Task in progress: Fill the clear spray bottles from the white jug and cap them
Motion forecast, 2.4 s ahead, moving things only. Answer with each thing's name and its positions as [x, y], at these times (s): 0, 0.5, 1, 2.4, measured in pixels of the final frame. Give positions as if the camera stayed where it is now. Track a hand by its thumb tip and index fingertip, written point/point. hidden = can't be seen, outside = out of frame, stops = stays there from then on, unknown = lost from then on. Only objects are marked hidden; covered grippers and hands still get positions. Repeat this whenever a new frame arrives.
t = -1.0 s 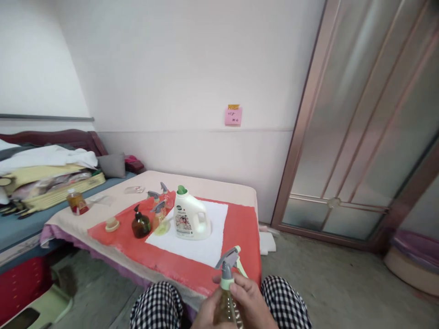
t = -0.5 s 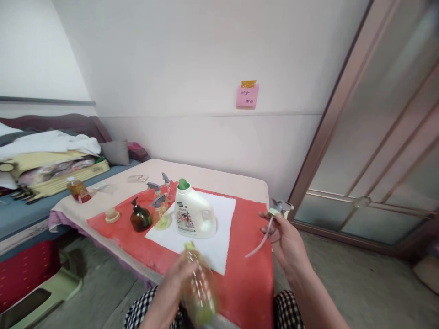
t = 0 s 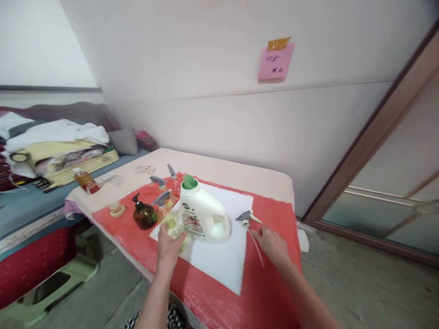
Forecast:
ribbed clear yellow bottle: [176, 232] [187, 239] [187, 239] [199, 224]
white jug with green spout: [202, 214] [210, 214] [223, 209] [266, 216]
left hand: [184, 230]/[170, 221] [195, 188]/[177, 177] [200, 171]/[188, 171] [207, 224]/[198, 210]
right hand: [253, 228]/[259, 235] [241, 234]/[238, 223] unknown

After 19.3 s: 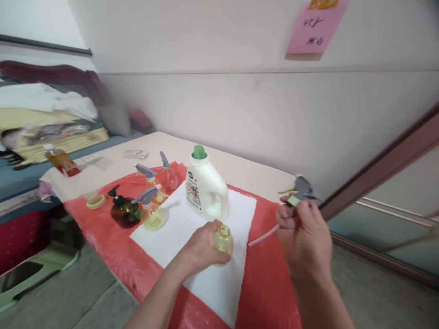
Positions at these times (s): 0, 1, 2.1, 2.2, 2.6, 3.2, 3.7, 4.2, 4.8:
ribbed clear yellow bottle: [222, 244] [229, 239] [228, 241] [228, 240] [227, 238] [236, 282] [235, 270] [235, 249] [232, 246]
grey spray head with green collar: [299, 191] [233, 211] [237, 217] [237, 216] [237, 214] [234, 219] [237, 221] [238, 213] [234, 210]
left hand: [228, 259]/[224, 239] [234, 248]/[230, 222] [235, 245]/[227, 229] [237, 245]/[227, 230] [234, 241]/[226, 225] [246, 291]/[244, 258] [246, 277]/[245, 244] [248, 254]/[235, 224] [237, 245]/[228, 220]
right hand: [296, 202]/[287, 201] [229, 231]/[226, 218] [224, 230]/[233, 227] [228, 229]/[232, 226] [228, 232]/[235, 224] [255, 228]/[238, 208] [244, 230]/[238, 201] [226, 226]/[255, 198] [229, 226]/[255, 204]

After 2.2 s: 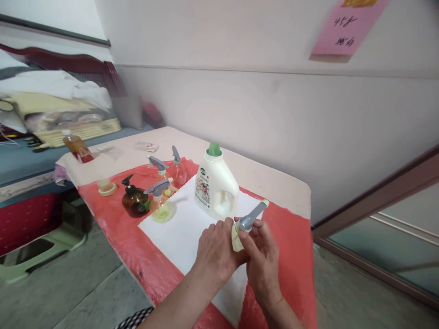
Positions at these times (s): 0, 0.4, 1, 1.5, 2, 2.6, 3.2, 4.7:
ribbed clear yellow bottle: [237, 239] [236, 238] [247, 282] [244, 270] [244, 249] [241, 246] [241, 243] [252, 247]
grey spray head with green collar: [251, 217] [251, 215] [247, 219] [250, 221] [253, 214] [248, 210] [249, 213] [273, 203]
left hand: [247, 245]/[237, 229] [245, 241]/[236, 224] [260, 292]/[257, 259] [258, 278]/[256, 245] [259, 255]/[246, 225] [247, 245]/[238, 220] [243, 241]/[234, 212] [251, 261]/[238, 210]
right hand: [241, 229]/[245, 225] [240, 231]/[248, 224] [269, 230]/[251, 208] [259, 231]/[251, 201] [240, 225]/[270, 200] [242, 225]/[269, 206] [240, 227]/[270, 211] [274, 220]/[288, 199]

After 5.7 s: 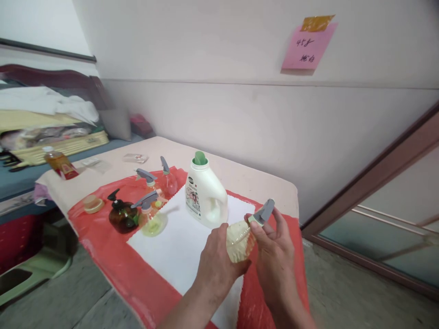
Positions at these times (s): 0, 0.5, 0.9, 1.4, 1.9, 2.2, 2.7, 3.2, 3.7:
ribbed clear yellow bottle: [239, 241] [249, 228] [266, 210] stops
grey spray head with green collar: [263, 214] [281, 204] [282, 189] stops
smooth clear yellow bottle: [153, 223] [153, 223] [153, 223] [153, 223] [158, 222] [192, 246] [216, 269] [211, 279] [218, 255]
grey spray head with pink trigger: [146, 201] [146, 201] [146, 201] [146, 201] [149, 202] [169, 204] [193, 218] [186, 214] hidden
left hand: [244, 261]/[227, 226] [239, 255]/[225, 217] [236, 252]/[234, 234] [192, 220]/[192, 213] [156, 206]/[149, 206] [178, 213]/[179, 212] [207, 225]/[209, 233] [201, 221]/[199, 228] unknown
right hand: [257, 220]/[273, 207] [263, 215]/[259, 215] [270, 197]/[275, 198] [256, 224]/[258, 221] [247, 233]/[246, 230] [237, 237]/[223, 235] [231, 248]/[210, 250] [229, 266]/[211, 254] [215, 274]/[222, 237]

